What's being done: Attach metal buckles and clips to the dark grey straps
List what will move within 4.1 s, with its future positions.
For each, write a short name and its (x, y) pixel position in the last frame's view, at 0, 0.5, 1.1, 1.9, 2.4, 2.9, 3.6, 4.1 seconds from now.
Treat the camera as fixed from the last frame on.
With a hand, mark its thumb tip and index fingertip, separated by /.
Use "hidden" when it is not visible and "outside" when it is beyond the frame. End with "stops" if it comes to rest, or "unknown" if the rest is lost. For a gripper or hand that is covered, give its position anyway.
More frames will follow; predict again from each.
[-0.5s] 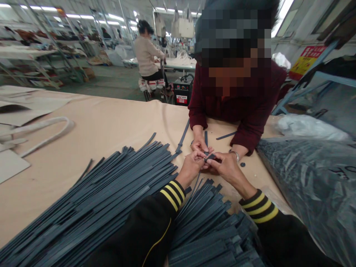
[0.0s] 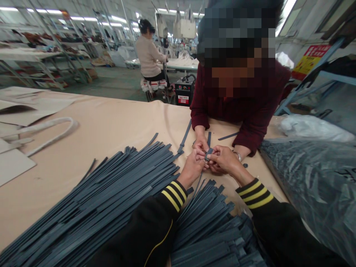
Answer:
left hand: (207, 162)/(205, 156) (204, 153)/(205, 160) (203, 157)/(207, 162) (201, 159)/(202, 162) (206, 161)/(205, 163) (203, 164)/(204, 166) stops
right hand: (208, 156)/(211, 155) (207, 158)/(210, 157) (205, 159)/(207, 157) (217, 151)/(219, 152) (225, 177)/(228, 183) (226, 187)/(227, 194) (224, 191)/(223, 198) (224, 190)/(224, 198)

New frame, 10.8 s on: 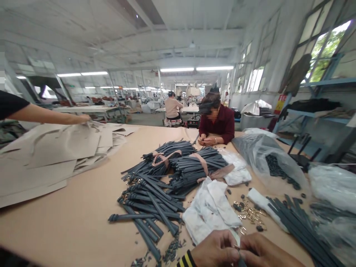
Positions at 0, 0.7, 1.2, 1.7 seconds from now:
dark grey strap: (240, 260) (235, 243) (238, 238) (244, 237)
left hand: (238, 256)/(236, 250) (227, 234)/(220, 237) (234, 229)/(229, 233) (245, 230)/(245, 237)
right hand: (235, 256)/outside (245, 255)/(246, 259) (241, 247)/(239, 255) (245, 232)/(249, 251)

